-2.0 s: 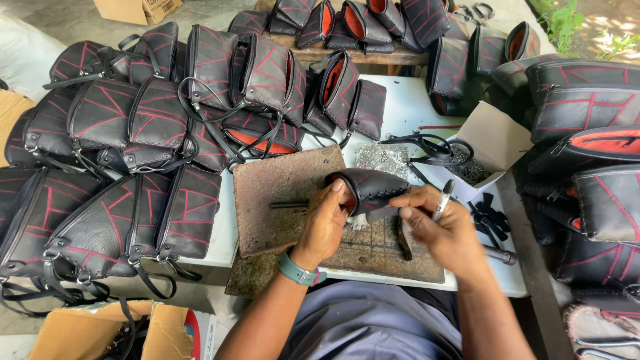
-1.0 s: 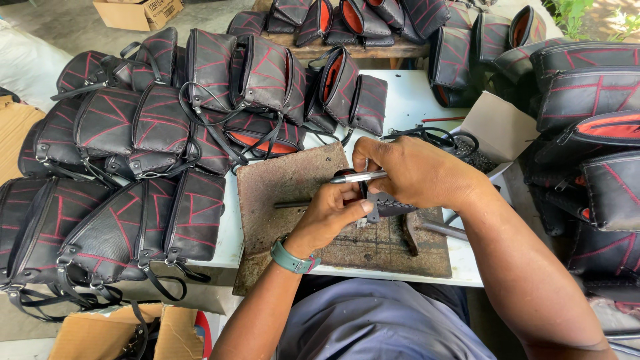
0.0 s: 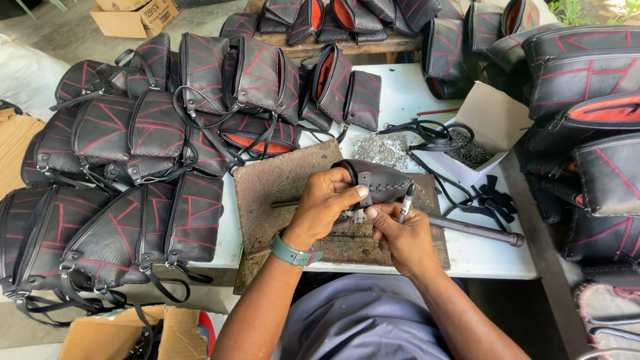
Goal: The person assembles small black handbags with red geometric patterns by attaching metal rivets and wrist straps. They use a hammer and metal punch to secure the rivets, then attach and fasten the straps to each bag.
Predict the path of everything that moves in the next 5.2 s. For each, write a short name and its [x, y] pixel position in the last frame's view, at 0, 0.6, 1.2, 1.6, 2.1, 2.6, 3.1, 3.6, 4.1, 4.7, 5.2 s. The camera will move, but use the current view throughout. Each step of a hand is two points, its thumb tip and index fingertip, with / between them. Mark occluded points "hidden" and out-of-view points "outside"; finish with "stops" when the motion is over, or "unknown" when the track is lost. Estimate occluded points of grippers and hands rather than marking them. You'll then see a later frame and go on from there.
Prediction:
black leather pouch with red pattern: [375, 182] [376, 183] [364, 184] [356, 184] [355, 185] [355, 185] [358, 184] [363, 184] [364, 185] [368, 183] [364, 192]
silver marker pen with black cap: [406, 203] [408, 204] [431, 201] [431, 207] [436, 226] [441, 225] [438, 217] [439, 232] [441, 236] [441, 234] [465, 223]
small black leather tab: [363, 187] [361, 188] [364, 184] [375, 191] [378, 194] [380, 195] [381, 190] [374, 189] [377, 190] [377, 187] [391, 202]
left hand: [364, 190]/[364, 188] [361, 191]/[358, 190] [364, 192]/[364, 188] [373, 200]/[370, 194] [380, 204]/[375, 201] [380, 201]/[377, 199] [384, 205]/[380, 200] [373, 197]/[365, 198] [376, 196]/[370, 197] [379, 197]/[371, 200] [387, 208]/[380, 206]
right hand: [371, 212]/[370, 216] [375, 213]/[374, 217] [388, 195]/[389, 184] [387, 200]/[390, 187] [390, 205]/[396, 195] [391, 202]/[396, 195] [395, 201]/[402, 195] [391, 226]/[395, 216] [391, 224]/[395, 214] [394, 222]/[399, 212] [408, 208]/[416, 200]

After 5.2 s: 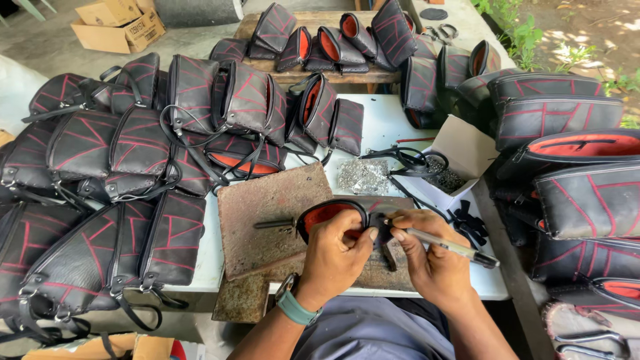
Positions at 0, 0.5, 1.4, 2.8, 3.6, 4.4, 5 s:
black leather pouch with red pattern: [352, 213] [359, 216] [367, 220] [239, 197] [278, 321] [356, 267] [358, 276]
silver marker pen with black cap: [448, 246] [431, 243] [449, 148] hidden hidden hidden hidden
square brown punching board: [275, 218] [275, 218] [275, 218] [275, 218] [275, 218] [283, 229] [298, 234]
left hand: [374, 230]/[367, 227] [376, 234]/[372, 231] [360, 219]/[359, 226] [211, 206]/[218, 199] [285, 286]/[285, 295] [291, 283]/[302, 264] [243, 199]/[248, 192]
right hand: [395, 231]/[402, 222] [389, 234]/[397, 225] [438, 175]/[453, 176] [389, 191]/[391, 184] [321, 356]/[292, 338] [384, 296]/[389, 264] [386, 302]/[395, 272]

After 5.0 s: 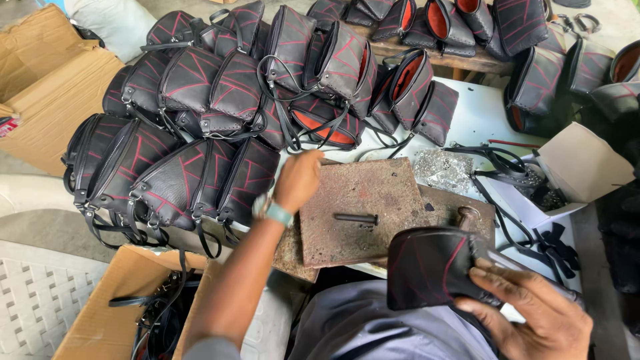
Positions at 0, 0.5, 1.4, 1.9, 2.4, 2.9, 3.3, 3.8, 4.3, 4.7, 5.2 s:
black leather pouch with red pattern: [432, 268] [401, 278] [318, 314] [287, 271] [294, 269] [299, 273] [318, 299] [318, 307] [306, 303] stops
thin metal hole punch: hidden hidden [332, 198] [314, 210] [305, 187] [298, 185] [324, 269] [323, 280] hidden hidden hidden
square brown punching board: [362, 211] [362, 211] [362, 211] [343, 220] [339, 214] stops
left hand: [316, 165]/[321, 159] [308, 155]/[308, 153] [332, 204]/[327, 182] [312, 215]/[311, 195] [311, 209]/[309, 196] [298, 201]/[302, 196] [312, 277]/[313, 278] [310, 291]/[315, 284] [311, 293]/[311, 283] [299, 294]/[313, 285] [300, 293]/[317, 283]
right hand: [459, 302]/[477, 275] [423, 315]/[436, 283] [325, 354]/[339, 340] [286, 309]/[281, 298] [307, 303]/[293, 285] [311, 305]/[303, 291] [352, 323]/[342, 312] [351, 344]/[343, 333] [343, 341]/[323, 325] [347, 343]/[325, 325] [342, 346]/[321, 324]

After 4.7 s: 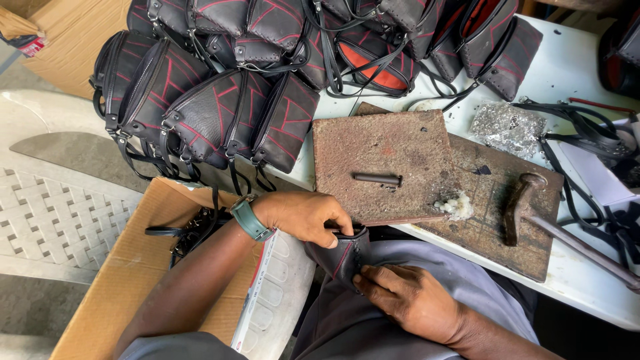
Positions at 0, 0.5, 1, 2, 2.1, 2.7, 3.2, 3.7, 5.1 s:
black leather pouch with red pattern: [341, 256] [343, 256] [334, 258] [328, 255] [324, 250] [330, 238] [326, 233] [333, 225] [334, 238]
thin metal hole punch: hidden hidden hidden [356, 146] [361, 128] [355, 149] [351, 155] [333, 143] [311, 198]
square brown punching board: [382, 168] [382, 168] [382, 168] [382, 168] [377, 170] [376, 173] [370, 174] stops
left hand: [332, 247]/[347, 239] [333, 245]/[350, 238] [333, 246]/[343, 241] [352, 168]/[357, 165] [360, 160]/[368, 144] [350, 170]/[360, 161] [338, 173]/[350, 166] [331, 157]/[333, 134] [323, 212]/[318, 207]
right hand: [378, 300]/[357, 280] [373, 302]/[353, 279] [371, 298]/[356, 281] [354, 293]/[341, 275] [351, 292]/[336, 273] [346, 279]/[330, 257] [333, 272]/[314, 249] [341, 268]/[321, 245] [503, 232]/[529, 211]

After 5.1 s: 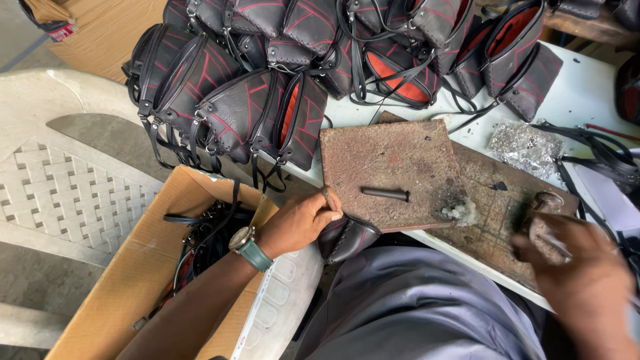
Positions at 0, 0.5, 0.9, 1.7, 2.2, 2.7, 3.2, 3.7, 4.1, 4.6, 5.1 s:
metal claw hammer: [548, 232] [556, 232] [612, 170] [578, 134] [517, 179] [542, 222] stops
thin metal hole punch: [328, 198] [332, 204] [338, 202] [341, 202] [336, 204] [329, 194] [307, 179] [328, 195] [331, 198] [334, 209] [337, 209]
left hand: [339, 212]/[335, 208] [342, 214]/[338, 211] [345, 214]/[339, 209] [345, 216]/[341, 210] [337, 216]/[340, 207] [343, 209]/[334, 204] [322, 187]/[316, 188] [338, 202]/[336, 199] [341, 210]/[339, 205] [348, 222]/[342, 217] [351, 224]/[345, 217]
right hand: [516, 246]/[543, 227] [560, 246]/[578, 240] [565, 199]/[597, 198] [494, 154]/[508, 141] [531, 202]/[529, 176] [463, 248]/[441, 208] [392, 266]/[351, 232] [389, 267]/[351, 234] [388, 264]/[347, 232] [398, 267]/[357, 232] [399, 270]/[360, 234]

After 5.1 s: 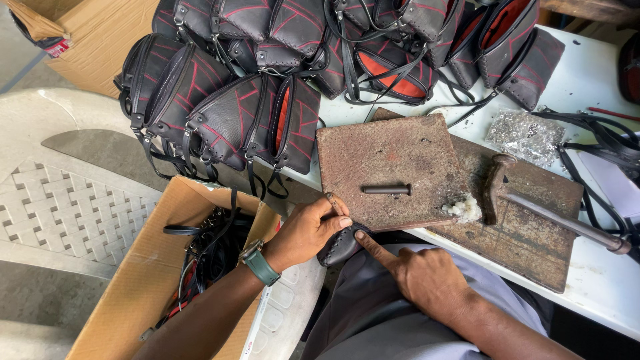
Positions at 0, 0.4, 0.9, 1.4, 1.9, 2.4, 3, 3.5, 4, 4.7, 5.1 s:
metal claw hammer: [540, 210] [540, 210] [541, 178] [416, 201] [492, 154] [502, 177] [415, 192] [551, 215] [580, 234] stops
thin metal hole punch: [335, 207] [333, 211] [345, 214] [346, 216] [347, 218] [343, 213] [347, 216] [336, 191] [349, 178] hidden hidden
thick dark metal rivet setter: [386, 189] [386, 189] [386, 189] [386, 189] [386, 189] [386, 189] [386, 189] [386, 189] [386, 189] [373, 186] [388, 163]
left hand: [350, 221]/[343, 215] [349, 225]/[347, 221] [354, 227]/[348, 221] [353, 230]/[354, 218] [351, 233]/[348, 223] [349, 225]/[345, 222] [352, 230]/[352, 221] [349, 206]/[337, 204] [356, 195]/[344, 195] [348, 233]/[353, 197] [342, 242]/[341, 225]
right hand: [401, 265]/[360, 231] [420, 252]/[419, 236] [551, 201]/[562, 197] [467, 207]/[466, 185] [511, 177]/[530, 163] [497, 192]/[511, 177] [443, 203]/[446, 196] [549, 229]/[557, 203] [429, 250]/[443, 229] [384, 197]/[378, 175] [397, 171]/[396, 158]

